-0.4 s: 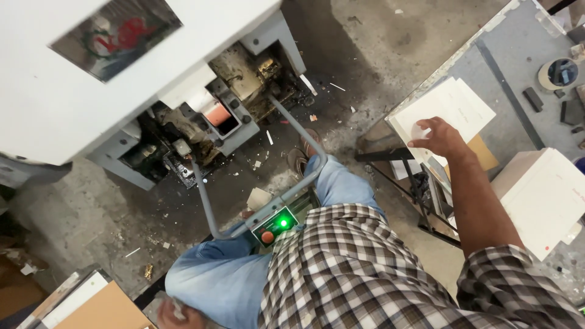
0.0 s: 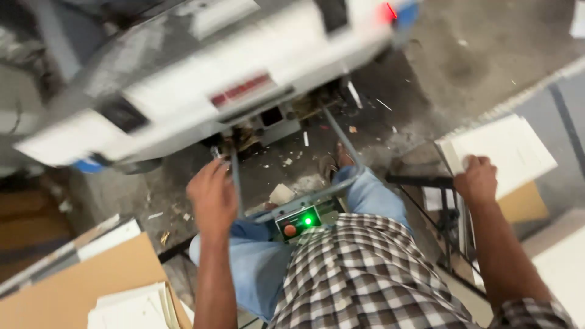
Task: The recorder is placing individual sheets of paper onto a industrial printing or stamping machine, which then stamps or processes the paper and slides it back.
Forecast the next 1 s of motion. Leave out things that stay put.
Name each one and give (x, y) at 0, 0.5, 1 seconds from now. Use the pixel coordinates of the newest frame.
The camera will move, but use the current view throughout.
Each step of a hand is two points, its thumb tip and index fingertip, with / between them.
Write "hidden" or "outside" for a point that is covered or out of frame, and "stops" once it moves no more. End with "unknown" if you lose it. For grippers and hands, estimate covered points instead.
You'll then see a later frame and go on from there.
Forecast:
white paper sheet: hidden (266, 111) (172, 144)
white paper sheet: (504, 154) (482, 153) (323, 92)
left hand: (229, 183)/(224, 167) (279, 151)/(277, 133) (164, 183)/(172, 164)
right hand: (461, 172)/(465, 158) (527, 156)/(529, 149) (357, 125)/(348, 110)

